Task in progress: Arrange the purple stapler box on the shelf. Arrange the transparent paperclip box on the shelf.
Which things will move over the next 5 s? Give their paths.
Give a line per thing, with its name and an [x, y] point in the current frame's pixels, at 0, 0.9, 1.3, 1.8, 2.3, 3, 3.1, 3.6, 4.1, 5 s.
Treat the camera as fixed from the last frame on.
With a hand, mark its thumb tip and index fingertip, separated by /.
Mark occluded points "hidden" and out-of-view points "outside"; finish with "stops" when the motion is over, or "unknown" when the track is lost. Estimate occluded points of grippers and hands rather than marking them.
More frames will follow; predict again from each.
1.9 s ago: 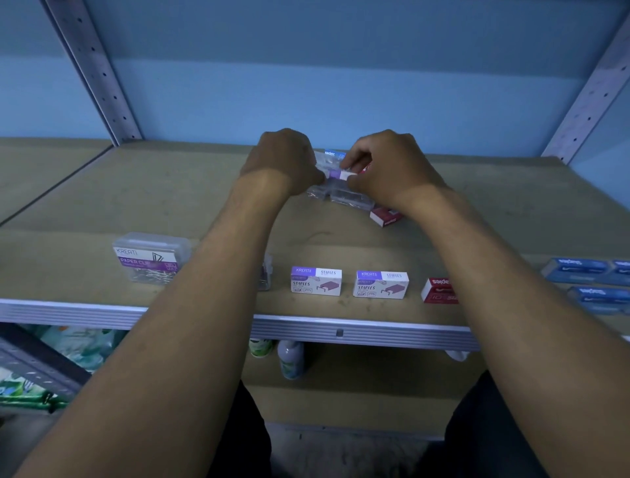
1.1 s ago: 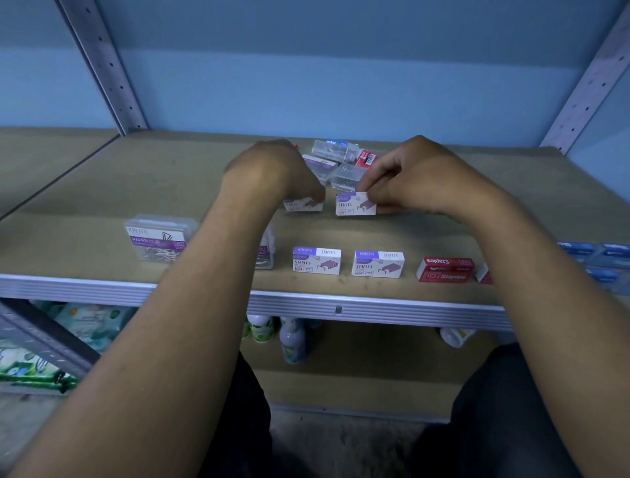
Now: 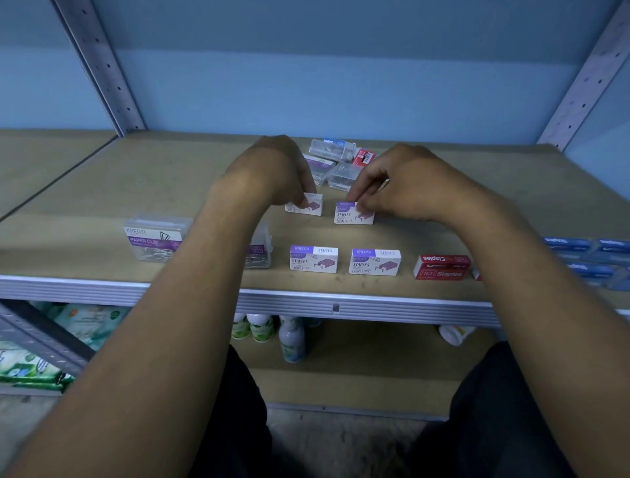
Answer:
purple and white staples box: [304, 204] [316, 228] stops
purple and white staples box: [354, 213] [371, 228] [373, 233] stops
transparent paperclip box: [318, 167] [318, 167] [318, 167] [318, 167] [320, 172] [318, 183] [318, 183] [312, 185] [302, 185] [267, 186]
transparent paperclip box: [345, 177] [345, 177] [345, 177] [354, 177] [350, 180] [346, 190] [347, 190] [347, 184] [349, 189] [337, 187]
left hand: [306, 201]/[313, 190] [319, 226]/[327, 214] [326, 229]/[326, 213] [335, 197]/[322, 165] [341, 201]/[323, 170] [323, 206]/[315, 169] [322, 204]/[316, 169] [321, 198]/[320, 168] [312, 211]/[319, 166] [270, 183]/[287, 161]
right hand: [361, 209]/[348, 200] [376, 225]/[366, 216] [373, 214]/[364, 211] [363, 192]/[352, 158] [352, 201]/[342, 167] [348, 207]/[345, 187] [349, 208]/[346, 186] [352, 197]/[348, 180] [353, 177]/[345, 172] [342, 178]/[336, 163]

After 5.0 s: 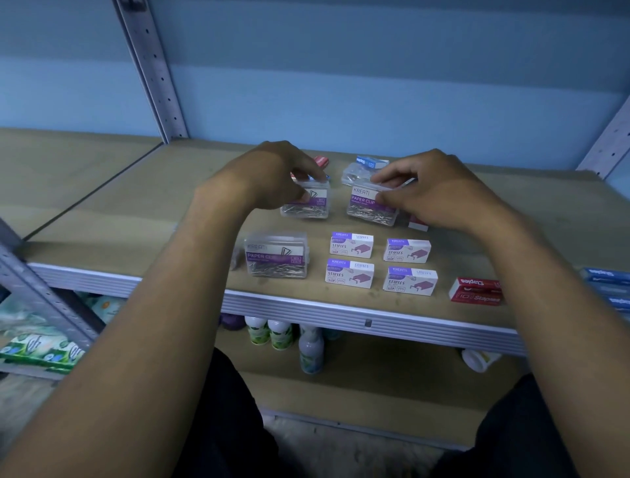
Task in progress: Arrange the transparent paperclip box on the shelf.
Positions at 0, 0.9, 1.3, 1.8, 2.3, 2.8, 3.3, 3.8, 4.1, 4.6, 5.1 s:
transparent paperclip box: [306, 198] [227, 214] [229, 217] [243, 215] stops
transparent paperclip box: [373, 203] [292, 216] [293, 217] [294, 223] stops
red staples box: hidden [298, 177] [298, 177] [298, 177] [298, 177] hidden hidden hidden hidden [313, 175] [349, 211]
red staples box: [418, 224] [418, 224] [418, 224] [418, 224] [418, 224] [422, 212] [421, 214] [417, 212] [411, 211] [400, 210] [407, 222]
left hand: [309, 196]/[326, 175] [233, 202]/[260, 189] [231, 205]/[255, 187] [267, 176]/[288, 170] [308, 182]/[312, 165] [314, 185]/[314, 152] [303, 185]/[314, 168] [311, 187]/[306, 160] [312, 185]/[305, 164] [336, 180]/[306, 174] [377, 212]/[348, 201]
right hand: [379, 195]/[373, 180] [294, 212]/[286, 193] [292, 212]/[289, 194] [357, 184]/[347, 181] [411, 194]/[401, 188] [413, 217]/[399, 198] [413, 223]/[395, 203] [408, 219]/[390, 202] [398, 204]/[396, 189] [383, 195]/[396, 208] [380, 203]/[404, 222]

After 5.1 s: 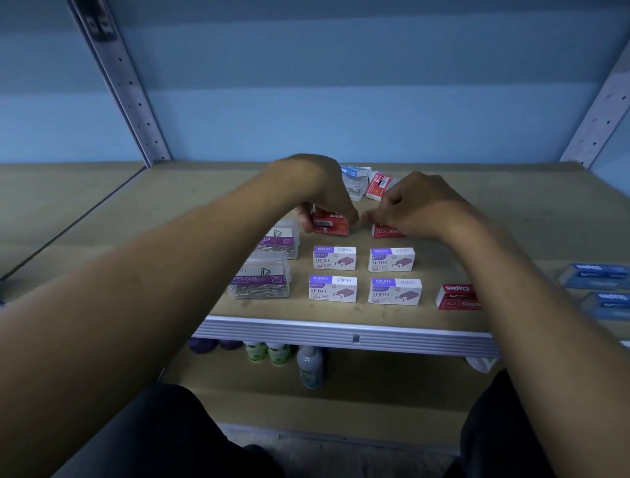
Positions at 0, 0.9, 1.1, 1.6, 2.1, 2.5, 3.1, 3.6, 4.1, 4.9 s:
red staples box: [330, 224] [328, 230] [333, 220] [335, 233] [339, 224] [354, 195] [329, 228] [372, 227] [440, 242] [458, 267]
red staples box: [389, 230] [389, 228] [388, 227] [387, 228] [388, 227] [388, 228] [390, 227] [423, 225] [495, 242] [509, 268]
left hand: [358, 222]/[329, 213] [337, 225]/[343, 217] [339, 214]/[346, 209] [341, 234]/[345, 221] [343, 231]/[346, 214] [353, 205]/[356, 186] [337, 220]/[344, 213] [380, 212]/[398, 199] [453, 225]/[475, 194] [478, 261]/[501, 222]
right hand: [361, 213]/[386, 230] [389, 225]/[377, 218] [395, 224]/[376, 217] [399, 226]/[376, 216] [401, 228]/[377, 216] [399, 228]/[378, 214] [398, 221]/[376, 215] [429, 217]/[410, 213] [500, 236]/[483, 230] [515, 262]/[500, 257]

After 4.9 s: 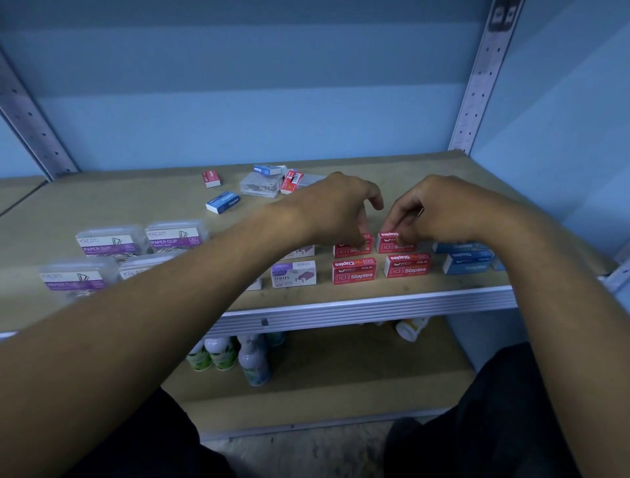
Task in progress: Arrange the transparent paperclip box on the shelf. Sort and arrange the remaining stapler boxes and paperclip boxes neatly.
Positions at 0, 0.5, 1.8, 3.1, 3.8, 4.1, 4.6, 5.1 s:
blue staples box: [222, 202] [222, 202] [221, 203] [226, 205] [232, 213] [238, 214] [305, 197] [410, 202]
blue staples box: [266, 171] [266, 171] [261, 169] [275, 186] [284, 205] [285, 204] [345, 195] [458, 204]
left hand: [365, 239]/[382, 204] [347, 207]/[343, 208] [234, 201]/[219, 193] [233, 213]/[226, 196] [239, 214]/[237, 201] [247, 210]/[247, 201] [310, 197]/[313, 185] [416, 203]/[415, 190]
right hand: [396, 237]/[383, 233] [357, 206]/[358, 204] [252, 180]/[253, 154] [279, 179]/[273, 179] [283, 203]/[277, 196] [282, 203]/[277, 197] [342, 192]/[336, 186] [451, 201]/[445, 193]

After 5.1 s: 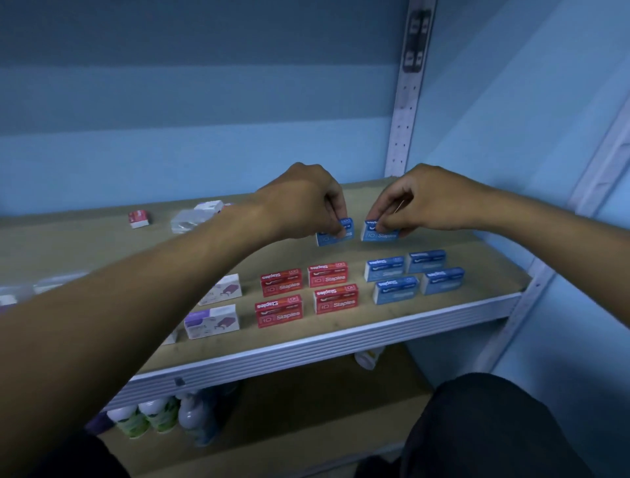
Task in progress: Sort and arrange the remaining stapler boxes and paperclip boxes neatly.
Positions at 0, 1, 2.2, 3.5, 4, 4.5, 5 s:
blue staples box: [335, 233] [368, 247] hidden hidden hidden hidden hidden
blue staples box: [380, 232] [407, 244] hidden [407, 240] stops
transparent paperclip box: [190, 222] [190, 222] [198, 221] [200, 230] [195, 250] [198, 248] [169, 242]
transparent paperclip box: [245, 223] [245, 223] [248, 216] [246, 227] [256, 239] [256, 237] [226, 233]
left hand: [343, 232]/[341, 220] [376, 228]/[360, 224] [197, 241]/[197, 216] [192, 229]/[189, 229] [188, 230]/[200, 234] [192, 242]/[207, 221] [155, 235]/[172, 220]
right hand: [376, 228]/[370, 220] [400, 237]/[394, 229] [242, 227]/[238, 197] [244, 217]/[239, 220] [255, 220]/[244, 224] [257, 229]/[250, 216] [232, 222]/[222, 213]

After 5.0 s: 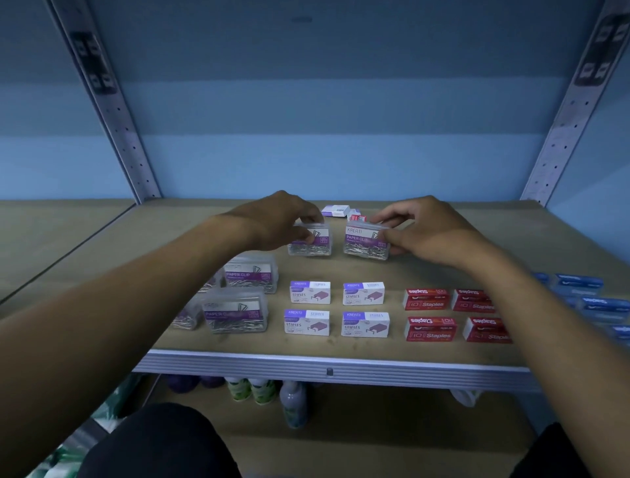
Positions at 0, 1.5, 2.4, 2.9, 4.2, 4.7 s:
transparent paperclip box: [310, 239] [211, 246] [218, 249] [218, 249] [218, 249] hidden
transparent paperclip box: [367, 240] [263, 247] stops
red staples box: [278, 212] [278, 212] [278, 212] [281, 211] [308, 218] [321, 238]
red staples box: [357, 219] [357, 219] [356, 221] [355, 222] [348, 238] [376, 254]
left hand: [309, 233]/[321, 221] [211, 245]/[223, 231] [278, 215]/[275, 205] [288, 219]/[281, 210] [300, 232]/[320, 210] [310, 241]/[355, 213]
right hand: [380, 232]/[369, 221] [273, 236]/[265, 230] [342, 216]/[343, 206] [359, 228]/[353, 210] [349, 235]/[365, 241] [360, 241]/[379, 250]

